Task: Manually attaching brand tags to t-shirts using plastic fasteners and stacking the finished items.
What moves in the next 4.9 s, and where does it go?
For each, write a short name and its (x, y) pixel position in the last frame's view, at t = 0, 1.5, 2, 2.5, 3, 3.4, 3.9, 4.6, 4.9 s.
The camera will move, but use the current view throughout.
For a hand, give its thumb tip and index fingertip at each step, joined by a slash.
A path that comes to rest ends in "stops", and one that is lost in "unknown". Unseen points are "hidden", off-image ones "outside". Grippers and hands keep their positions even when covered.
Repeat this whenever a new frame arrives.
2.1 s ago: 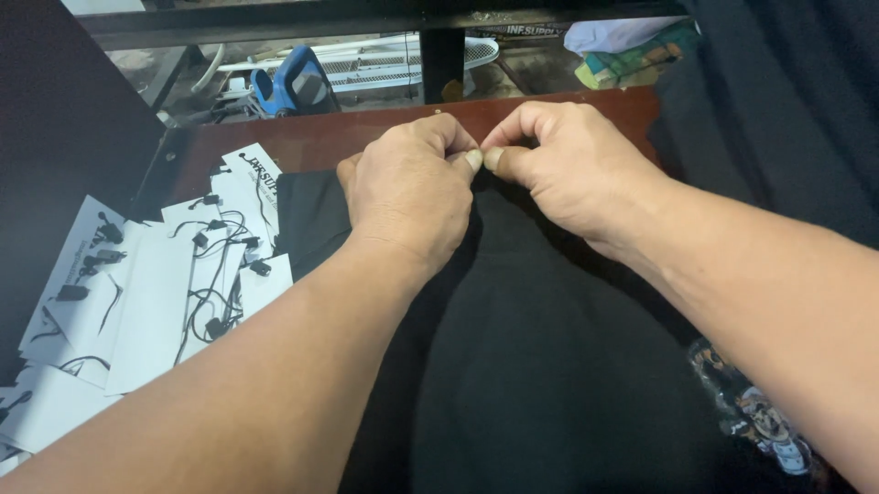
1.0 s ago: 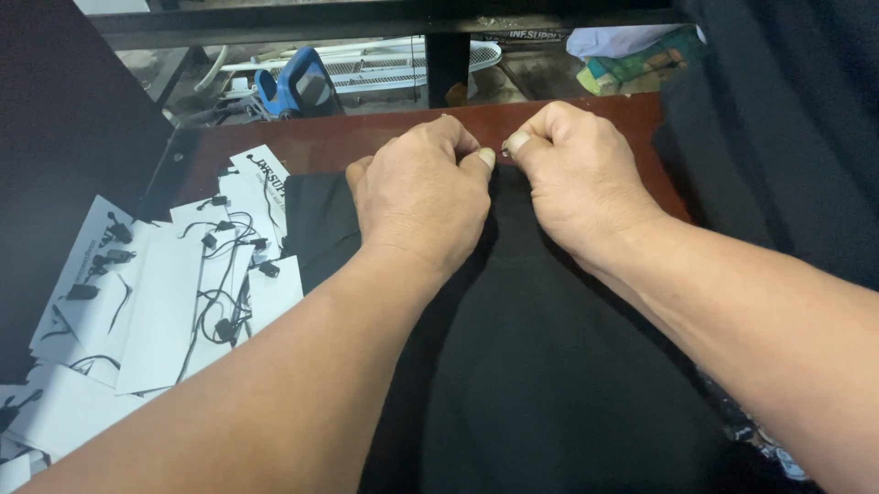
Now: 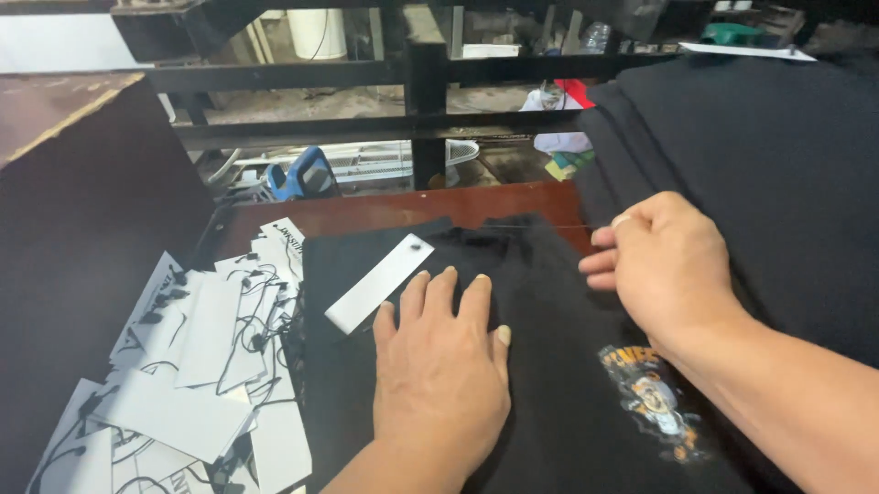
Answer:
black t-shirt with orange logo and white hang tag: (488, 384) (515, 456) outside outside (503, 477) (500, 472) (514, 477) (462, 437) (512, 434)
left hand: (503, 328)/(484, 283) (577, 478)/(578, 414) outside (505, 439)/outside outside outside outside/(608, 455) outside/(550, 414) outside
right hand: (635, 223)/(607, 237) outside/(584, 477) outside (773, 353)/(721, 308) (731, 323)/(710, 372) (673, 450)/(666, 361) (691, 444)/(656, 406) (591, 266)/(573, 306) (560, 246)/(553, 311)

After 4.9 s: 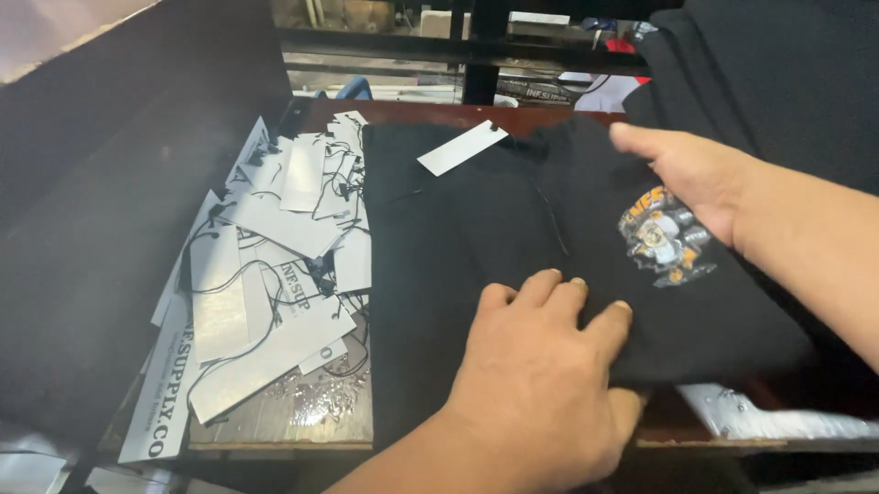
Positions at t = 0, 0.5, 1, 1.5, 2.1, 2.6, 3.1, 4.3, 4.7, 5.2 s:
black t-shirt with orange logo and white hang tag: (549, 268) (536, 267) (561, 258) (553, 258) (525, 239) (548, 173) (534, 203) (543, 253) (544, 250) (543, 241)
left hand: (627, 395)/(617, 314) (629, 401)/(600, 319) (498, 284)/(417, 209) (434, 256)/(394, 232) (515, 235)/(517, 241) (503, 234)/(450, 187) (385, 208)/(401, 169) (654, 384)/(629, 251) (625, 341)/(615, 265) (631, 333)/(601, 280)
right hand: (610, 134)/(593, 191) (541, 212)/(554, 205) (593, 201)/(598, 188) (604, 192)/(636, 136) (598, 280)/(541, 231) (645, 193)/(630, 180) (641, 242)/(617, 217) (617, 204)/(628, 219) (597, 170)/(600, 199) (559, 145)/(577, 178)

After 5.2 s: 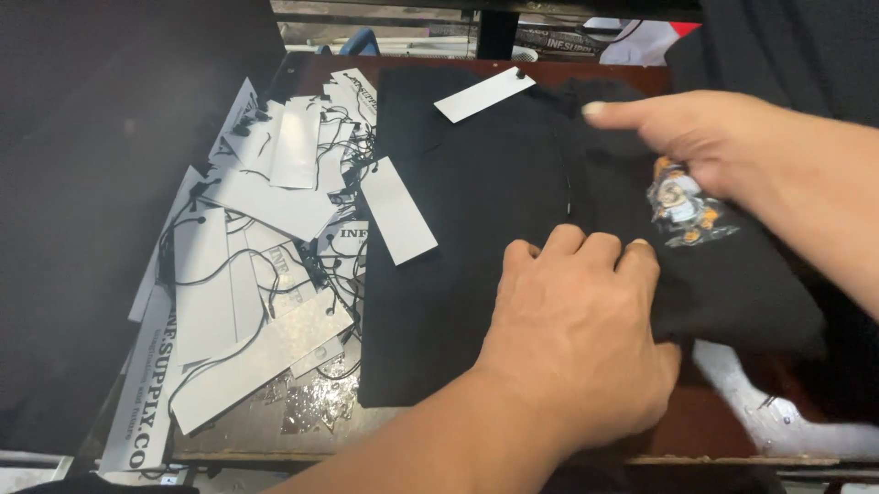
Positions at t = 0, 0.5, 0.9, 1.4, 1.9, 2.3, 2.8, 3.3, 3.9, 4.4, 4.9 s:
black t-shirt with orange logo and white hang tag: (563, 226) (561, 239) (605, 209) (771, 139) outside outside outside outside outside outside outside
left hand: (664, 342)/(630, 277) (657, 340)/(637, 279) (696, 404)/(662, 221) (726, 299)/(753, 185) outside outside outside outside outside outside outside
right hand: (585, 113)/(603, 151) (562, 171)/(632, 92) (589, 130)/(650, 45) (714, 32)/outside outside outside outside outside outside outside outside

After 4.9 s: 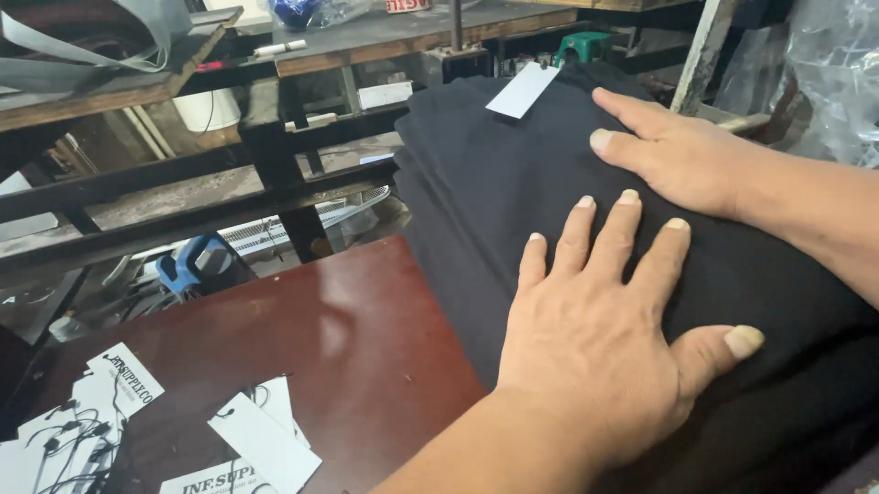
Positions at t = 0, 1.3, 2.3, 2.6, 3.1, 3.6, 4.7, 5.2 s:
black t-shirt with orange logo and white hang tag: (625, 220) (346, 261) (346, 261) (346, 261) (346, 261) hidden hidden hidden
left hand: (749, 322)/(677, 225) (442, 328)/(403, 279) (194, 489)/(145, 445) (191, 488)/(149, 447) (194, 480)/(150, 442) (177, 489)/(123, 449) unknown
right hand: (600, 136)/(601, 93) (547, 181)/(530, 168) (260, 424)/(269, 365) (268, 418)/(273, 367) (266, 418)/(272, 370) (261, 403)/(267, 362) unknown

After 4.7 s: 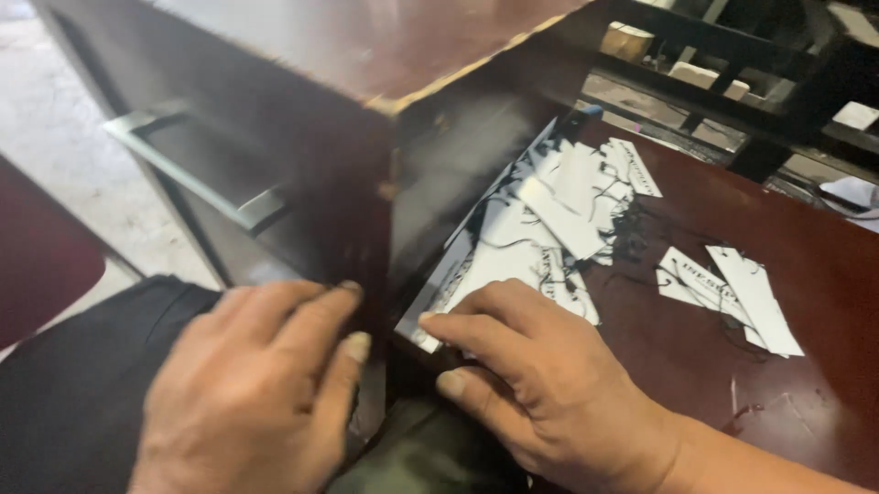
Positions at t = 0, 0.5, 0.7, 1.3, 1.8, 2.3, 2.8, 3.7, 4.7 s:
stack of black t-shirts with white star print: (89, 405) (89, 405) (89, 405) (89, 405) (89, 405) (89, 405) (89, 405) outside outside
left hand: (357, 333)/(354, 284) (143, 461)/(82, 407) outside/(3, 455) outside/(13, 442) outside outside outside outside outside
right hand: (446, 377)/(425, 323) (213, 462)/(163, 391) (198, 451)/(158, 378) outside/(89, 432) outside outside outside outside outside

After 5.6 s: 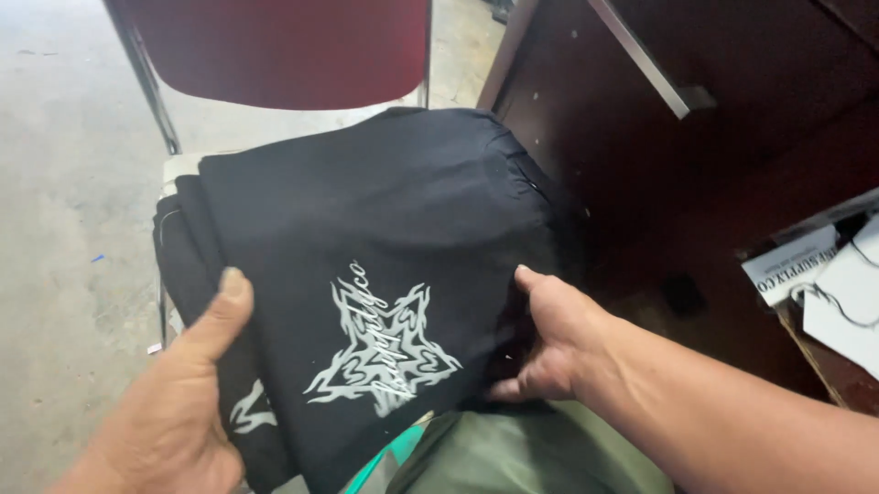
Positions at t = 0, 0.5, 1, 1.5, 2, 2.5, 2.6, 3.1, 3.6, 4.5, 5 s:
stack of black t-shirts with white star print: (378, 268) (396, 211) (378, 254) (394, 260) (393, 262) (449, 310) (491, 327) (454, 251) (536, 107) outside outside
left hand: (294, 234)/(298, 263) (246, 187)/(286, 218) (202, 193)/(249, 219) (291, 200)/(289, 229) (261, 216)/(260, 237) (231, 306)/(236, 311) (266, 286)/(263, 294) (179, 294)/(194, 292) (220, 120)/(165, 172) unknown
right hand: (507, 262)/(499, 283) (542, 249)/(524, 282) (517, 234)/(494, 270) (528, 228)/(506, 251) (524, 208)/(520, 220) (700, 269)/(663, 275) (800, 303)/(740, 305) (777, 208)/(721, 232) outside unknown

